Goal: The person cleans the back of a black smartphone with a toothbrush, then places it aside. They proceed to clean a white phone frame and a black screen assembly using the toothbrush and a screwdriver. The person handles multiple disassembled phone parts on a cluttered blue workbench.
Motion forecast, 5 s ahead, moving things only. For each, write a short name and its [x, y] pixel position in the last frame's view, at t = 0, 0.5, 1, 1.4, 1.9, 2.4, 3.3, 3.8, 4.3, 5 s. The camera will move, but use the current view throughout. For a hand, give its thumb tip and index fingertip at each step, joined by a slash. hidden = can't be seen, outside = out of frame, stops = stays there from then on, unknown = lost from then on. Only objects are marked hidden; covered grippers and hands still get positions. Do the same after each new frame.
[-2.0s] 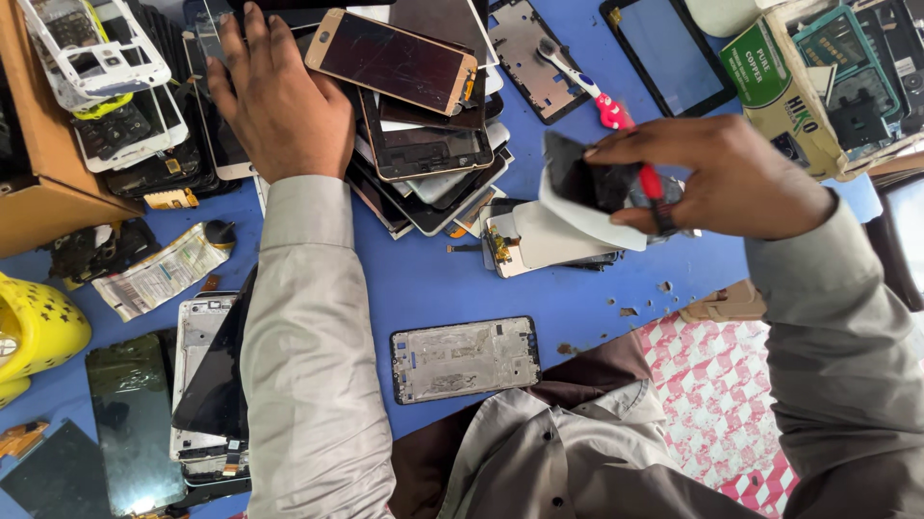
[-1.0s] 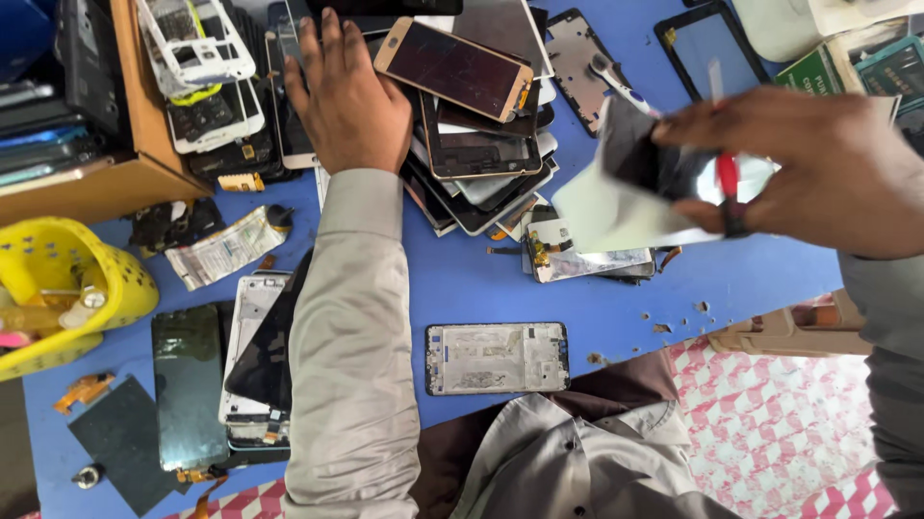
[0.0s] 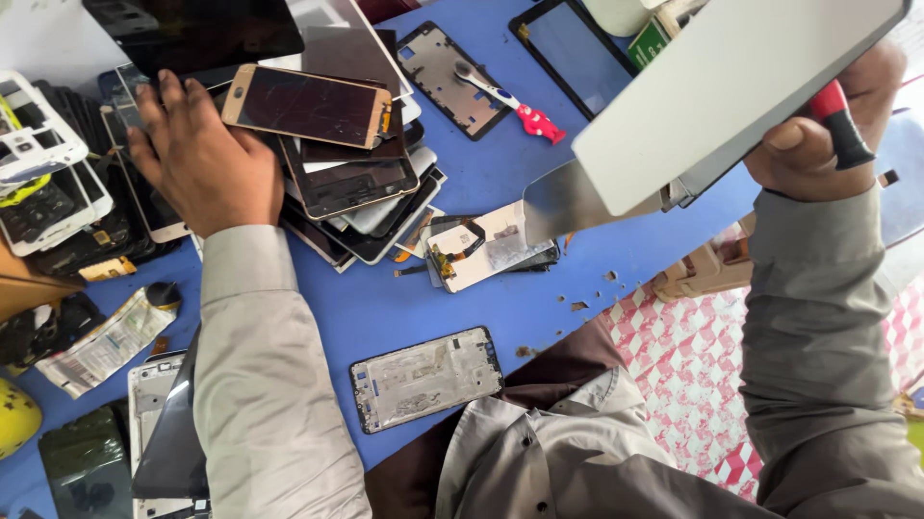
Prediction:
cracked black screen assembly with loose backlight sheets: [729, 101] [670, 169] [743, 150] [721, 185] [583, 261] [601, 280] [649, 248] [415, 108] [263, 100] [275, 106]
red and black screwdriver: [833, 110] [736, 161] [811, 183] [799, 221] [616, 267] [641, 280] [734, 242] [492, 118] [290, 127] [308, 129]
left hand: [230, 129]/[191, 84] [218, 149]/[193, 104] [217, 149]/[194, 100] [213, 146]/[190, 98] [211, 154]/[198, 114] [200, 150]/[194, 120] [214, 136]/[176, 80] [214, 131]/[168, 79] [217, 139]/[169, 89] [212, 138]/[176, 86]
right hand: [781, 162]/[748, 98] [708, 201]/[698, 138] [786, 189]/[723, 125] [752, 233]/[710, 162] [603, 288]/[559, 259] [648, 296]/[590, 266] [706, 284]/[663, 232] [454, 165]/[425, 92] [285, 161]/[257, 91] [299, 159]/[267, 92]

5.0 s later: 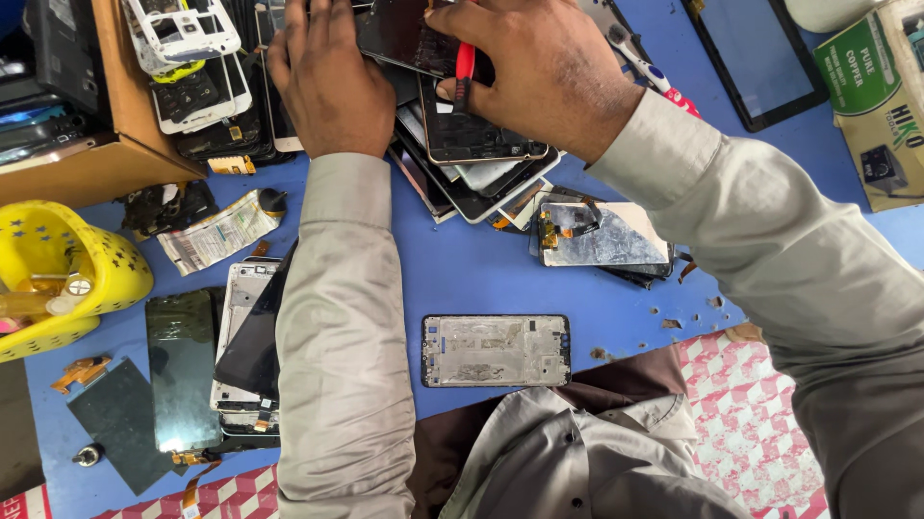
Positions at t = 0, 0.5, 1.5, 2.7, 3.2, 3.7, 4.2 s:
cracked black screen assembly with loose backlight sheets: [422, 36] [478, 49] stops
red and black screwdriver: [465, 63] [703, 44] [750, 70] [736, 74] [719, 75] [719, 71] [631, 73]
right hand: [446, 93]/[437, 15] [662, 19]/[648, 22] [724, 39]/[703, 44] [704, 46]/[692, 52] [686, 61]/[688, 51] [693, 48]/[687, 42] [572, 124]/[589, 29]

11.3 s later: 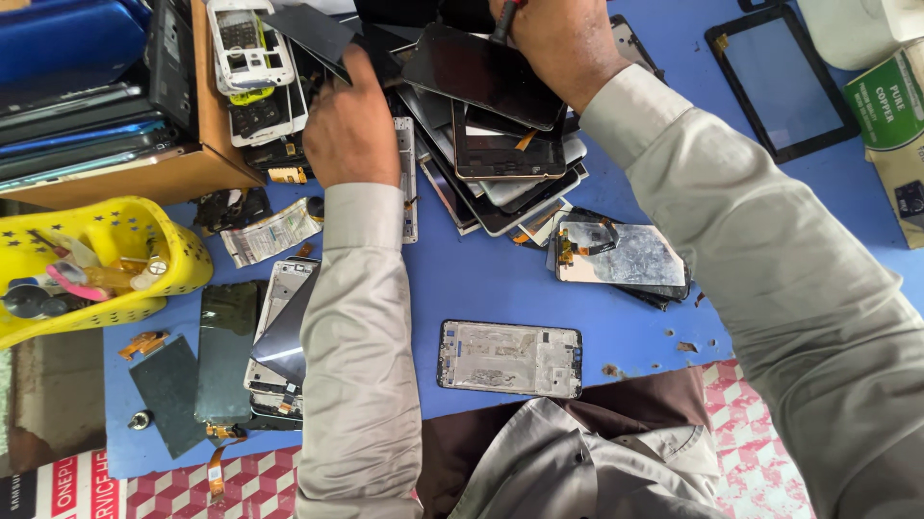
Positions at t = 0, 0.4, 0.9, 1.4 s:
left hand: [356, 90]/[348, 59] [360, 70]/[356, 56] [363, 74]/[358, 43] [360, 75]/[357, 38]
right hand: [504, 0]/[508, 12] outside/[506, 9] [484, 2]/outside [482, 2]/outside

